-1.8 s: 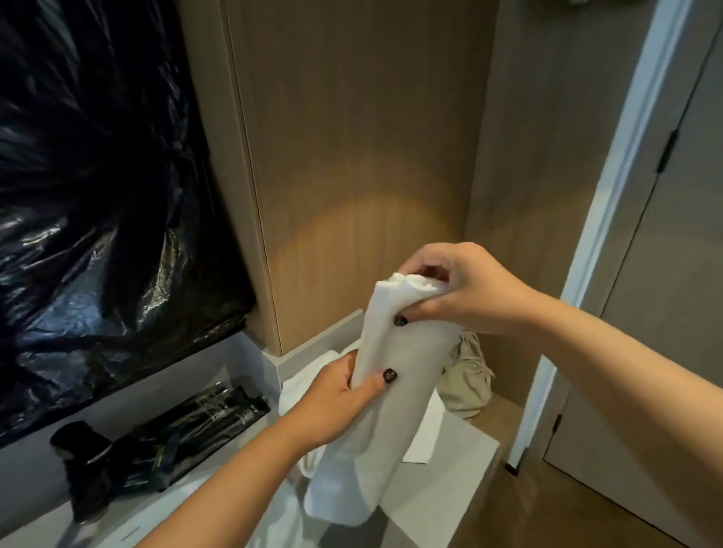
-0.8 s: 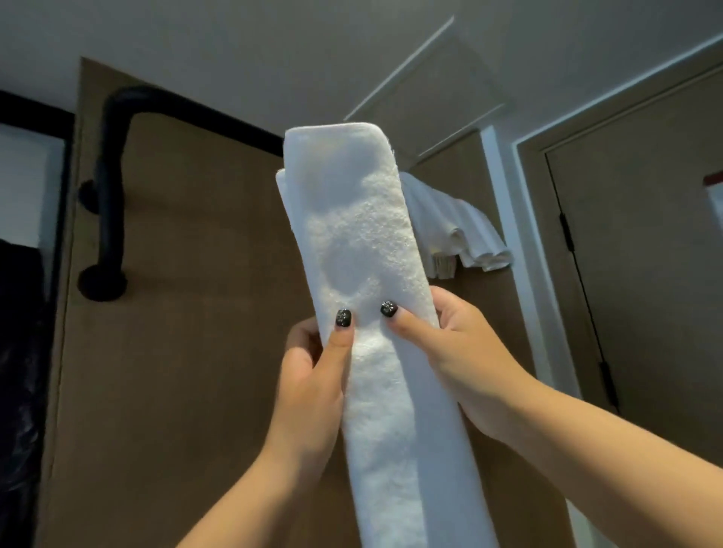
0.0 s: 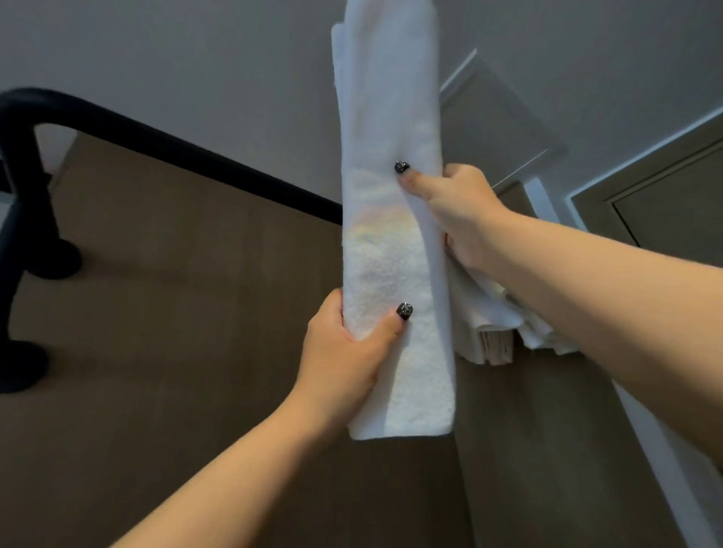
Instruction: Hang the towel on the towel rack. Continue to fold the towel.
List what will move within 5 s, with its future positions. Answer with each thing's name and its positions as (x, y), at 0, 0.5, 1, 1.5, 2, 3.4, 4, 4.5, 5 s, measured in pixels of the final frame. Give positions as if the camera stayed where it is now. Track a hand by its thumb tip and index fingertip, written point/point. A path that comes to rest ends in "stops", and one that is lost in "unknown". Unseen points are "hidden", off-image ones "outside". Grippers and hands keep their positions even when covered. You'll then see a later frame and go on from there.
narrow folded white towel: (393, 215) (380, 236) (386, 273) (391, 284) (388, 273) (403, 277) (405, 305) hidden hidden
left hand: (408, 314)/(383, 298) (396, 279)/(371, 261) (391, 282)/(377, 277) (349, 255)/(343, 245) (373, 288)/(375, 282) (377, 292)/(350, 301) (326, 481)/(279, 446) outside unknown
right hand: (394, 168)/(397, 184) (374, 189)/(391, 188) (333, 180)/(345, 208) (337, 182)/(347, 211) (393, 256)/(413, 225) (411, 308)/(412, 310) (386, 522)/(376, 472) outside unknown

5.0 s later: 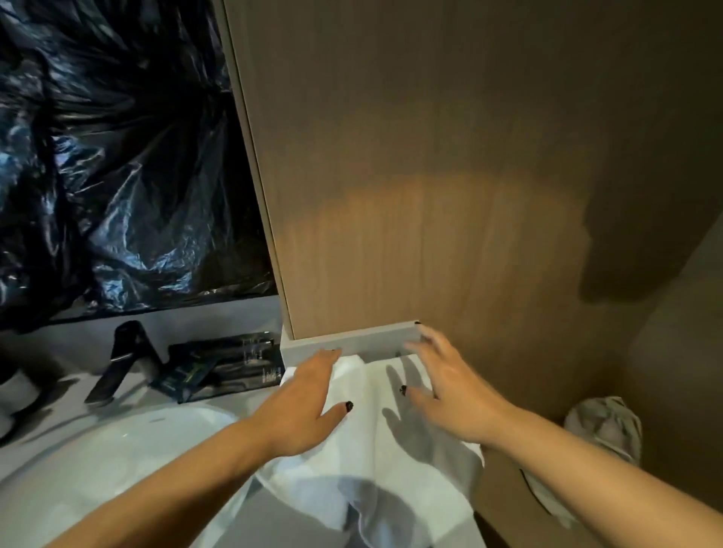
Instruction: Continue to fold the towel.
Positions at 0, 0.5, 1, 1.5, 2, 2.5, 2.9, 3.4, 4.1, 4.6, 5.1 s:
large white towel: (390, 452) (390, 452) (402, 424) (291, 405) (328, 321) (288, 360) (286, 332) (299, 334) (293, 344) (292, 351) (292, 330)
left hand: (352, 399)/(340, 343) (326, 443)/(332, 392) (285, 405)/(291, 403) (258, 344)/(245, 321) (212, 305)/(213, 312) (188, 161)/(205, 196) (153, 151)/(146, 164) (142, 246)/(120, 254) (212, 243)/(237, 244) (244, 259)/(217, 267) (267, 170)/(272, 184)
right hand: (404, 382)/(400, 340) (351, 475)/(357, 415) (314, 472)/(344, 388) (318, 327)/(307, 331) (335, 133)/(319, 139) (272, 207)/(303, 157) (453, 149)/(459, 163) (488, 132)/(485, 144) (393, 108)/(349, 101) (401, 132)/(371, 130) (377, 246)/(382, 258)

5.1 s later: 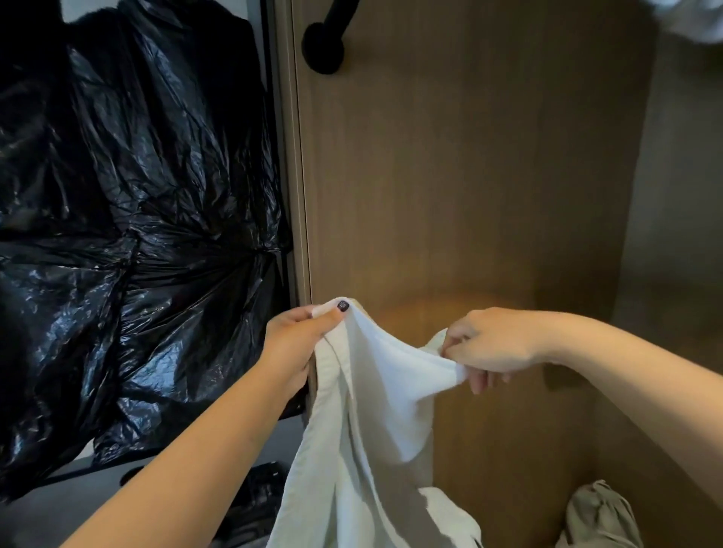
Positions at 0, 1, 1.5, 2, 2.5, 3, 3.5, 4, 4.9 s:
large white towel: (367, 435) (395, 423) (457, 461) outside outside hidden hidden hidden outside
left hand: (346, 311)/(340, 319) (342, 224)/(345, 248) (290, 283)/(280, 291) (206, 414)/(185, 412) (166, 474)/(116, 515) outside unknown
right hand: (439, 358)/(438, 366) (492, 434)/(463, 416) (552, 291)/(617, 292) (587, 358)/(622, 338) (677, 451)/(722, 440) unknown

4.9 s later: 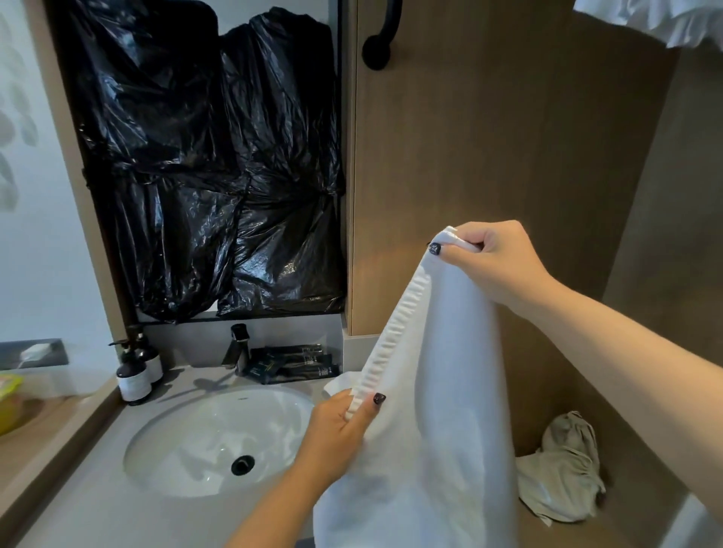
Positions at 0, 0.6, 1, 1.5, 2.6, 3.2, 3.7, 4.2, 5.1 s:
large white towel: (435, 418) (440, 430) (494, 424) (427, 412) (418, 468) (383, 439) stops
left hand: (381, 397)/(366, 427) (360, 425)/(344, 422) (330, 424)/(326, 425) (288, 362)/(283, 363) (280, 400)/(263, 409) (285, 357)/(272, 364) (305, 387)/(301, 381) (359, 409)/(353, 386) (343, 448)/(327, 424)
right hand: (436, 247)/(481, 263) (532, 238)/(552, 268) (577, 260)/(605, 292) (588, 289)/(588, 311) (543, 369)/(548, 381) (469, 341)/(473, 343) (432, 375)/(435, 360) (389, 411)/(395, 388) (372, 465)/(373, 440)

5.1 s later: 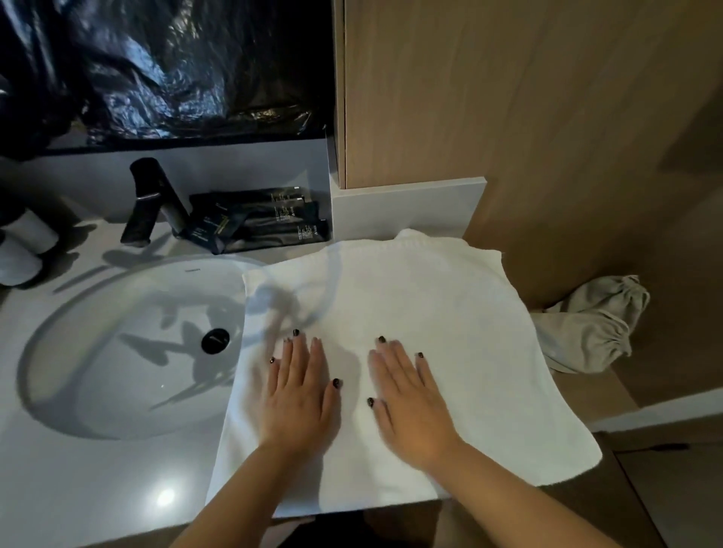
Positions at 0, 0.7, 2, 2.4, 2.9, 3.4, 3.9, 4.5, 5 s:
large white towel: (390, 367) (400, 403) (360, 431) (373, 434) (375, 403) (391, 411) (416, 402) (451, 374) (407, 329)
left hand: (333, 380)/(309, 336) (230, 516)/(214, 496) (179, 506)/(158, 531) (245, 479)/(246, 473) (411, 501)/(417, 438) (398, 534)/(412, 435) (347, 497)/(390, 446) (290, 409)/(292, 419) (228, 305)/(234, 310)
right hand: (375, 396)/(377, 353) outside/(356, 483) (435, 519)/(445, 528) (443, 526)/(453, 518) (502, 495)/(508, 487) (596, 503)/(599, 458) (620, 486)/(607, 472) (638, 371)/(634, 369) (578, 260)/(573, 265)

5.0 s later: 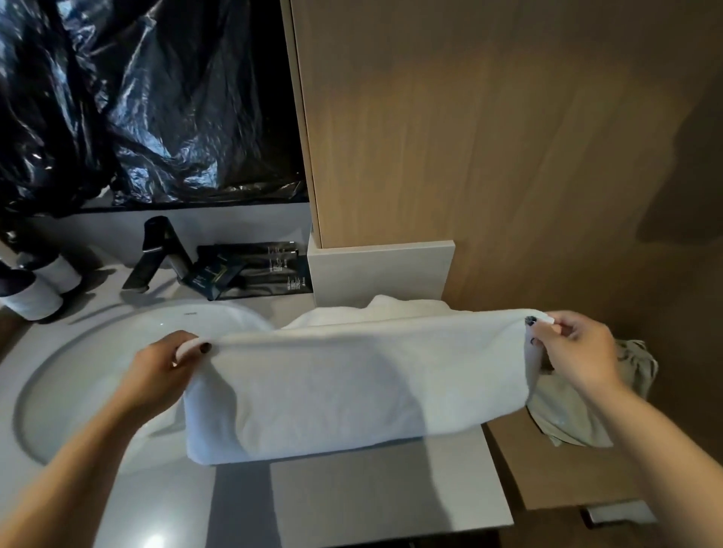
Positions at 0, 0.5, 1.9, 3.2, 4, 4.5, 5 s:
large white towel: (361, 384) (356, 381) (361, 436) (342, 452) outside (293, 489) (379, 418)
left hand: (201, 349)/(205, 354) (235, 348)/(242, 363) (123, 379)/(141, 389) (214, 92)/(150, 195) (197, 350)/(330, 286) (234, 241)/(189, 187) (197, 229)/(133, 194)
right hand: (536, 326)/(531, 330) (475, 312)/(480, 320) (593, 351)/(589, 370) (654, 25)/(554, 70) (208, 285)/(241, 242) (371, 490)/(380, 437) (456, 309)/(551, 245)

